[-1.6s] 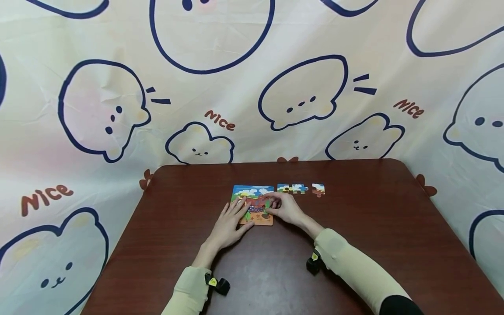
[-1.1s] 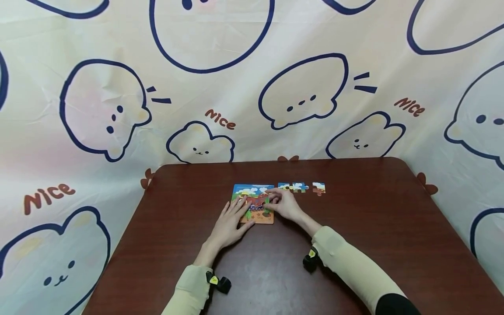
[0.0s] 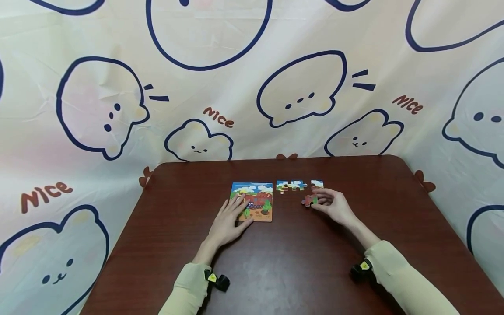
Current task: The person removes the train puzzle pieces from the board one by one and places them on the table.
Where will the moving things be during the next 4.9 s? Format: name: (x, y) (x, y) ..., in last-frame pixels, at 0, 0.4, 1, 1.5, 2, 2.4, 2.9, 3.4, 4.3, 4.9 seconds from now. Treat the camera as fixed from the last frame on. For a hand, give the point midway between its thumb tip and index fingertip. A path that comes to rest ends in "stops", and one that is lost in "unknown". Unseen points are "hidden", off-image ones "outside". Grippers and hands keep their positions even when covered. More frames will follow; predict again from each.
right hand: (307, 197) (315, 200) (315, 202) (316, 200) (302, 192) (274, 198) (251, 200) (247, 203) stops

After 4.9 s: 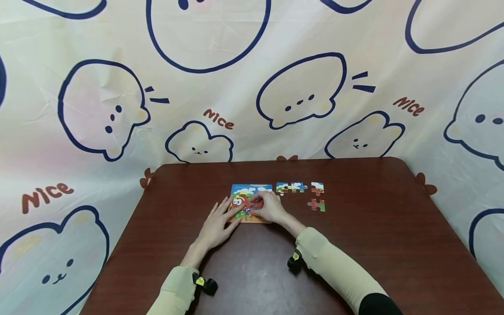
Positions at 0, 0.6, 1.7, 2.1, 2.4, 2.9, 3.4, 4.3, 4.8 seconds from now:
red puzzle piece with train wheels: (250, 204) (251, 203) (289, 201) (299, 203) stops
right hand: (244, 207) (244, 205) (286, 198) (296, 201) (299, 201) (302, 202) (292, 193) (242, 194) (239, 196)

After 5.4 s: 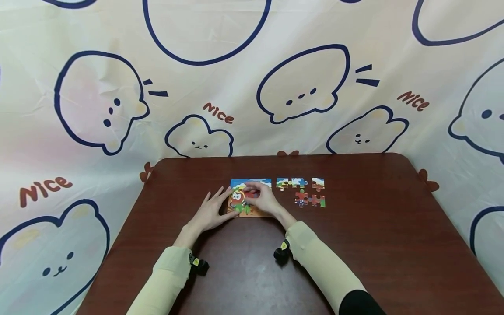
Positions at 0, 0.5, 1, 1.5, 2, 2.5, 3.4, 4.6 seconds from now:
puzzle piece with train face: (237, 196) (237, 196) (237, 196) (237, 196) (239, 194) (246, 187) (282, 195) (283, 200)
right hand: (238, 191) (237, 196) (238, 195) (236, 197) (237, 194) (244, 188) (279, 195) (282, 198)

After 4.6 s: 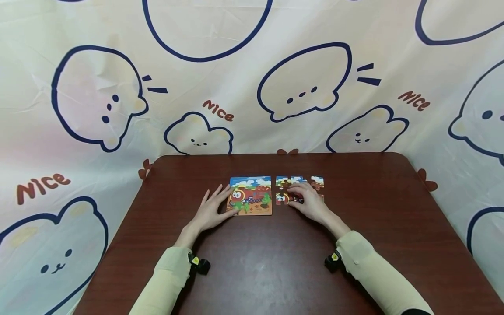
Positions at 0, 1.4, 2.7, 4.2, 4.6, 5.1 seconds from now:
orange corner puzzle piece with rock and cactus: (265, 207) (265, 207) (264, 204) (300, 211) (312, 214) (308, 218)
right hand: (282, 197) (257, 205) (254, 203) (294, 208) (307, 214) (310, 217)

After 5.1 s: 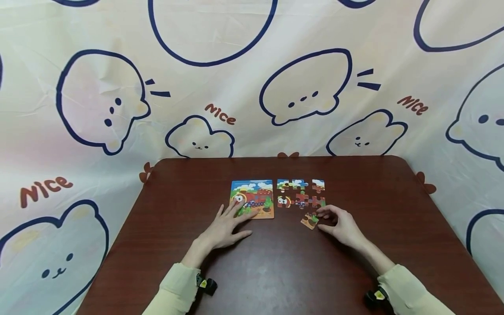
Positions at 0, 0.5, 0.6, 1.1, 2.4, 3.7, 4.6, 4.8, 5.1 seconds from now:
orange and green edge puzzle piece: (255, 213) (255, 213) (255, 213) (255, 213) (255, 213) (250, 210) (258, 209) (271, 209) (283, 212)
right hand: (312, 219) (302, 231) (305, 231) (310, 226) (247, 211) (245, 210) (257, 207) (271, 207) (282, 210)

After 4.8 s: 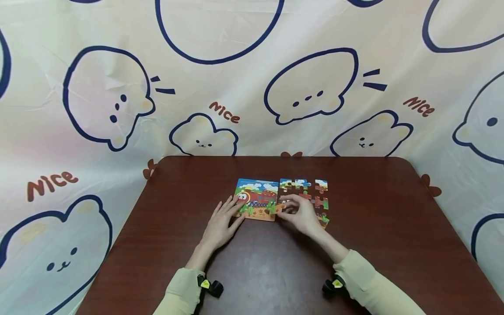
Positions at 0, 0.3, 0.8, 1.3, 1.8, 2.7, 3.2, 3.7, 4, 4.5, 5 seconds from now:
orange and green edge puzzle piece: (274, 208) (285, 211) (301, 216) (305, 217) stops
right hand: (273, 207) (285, 210) (300, 215) (303, 215) (304, 218) (285, 204) (257, 202) (246, 209) stops

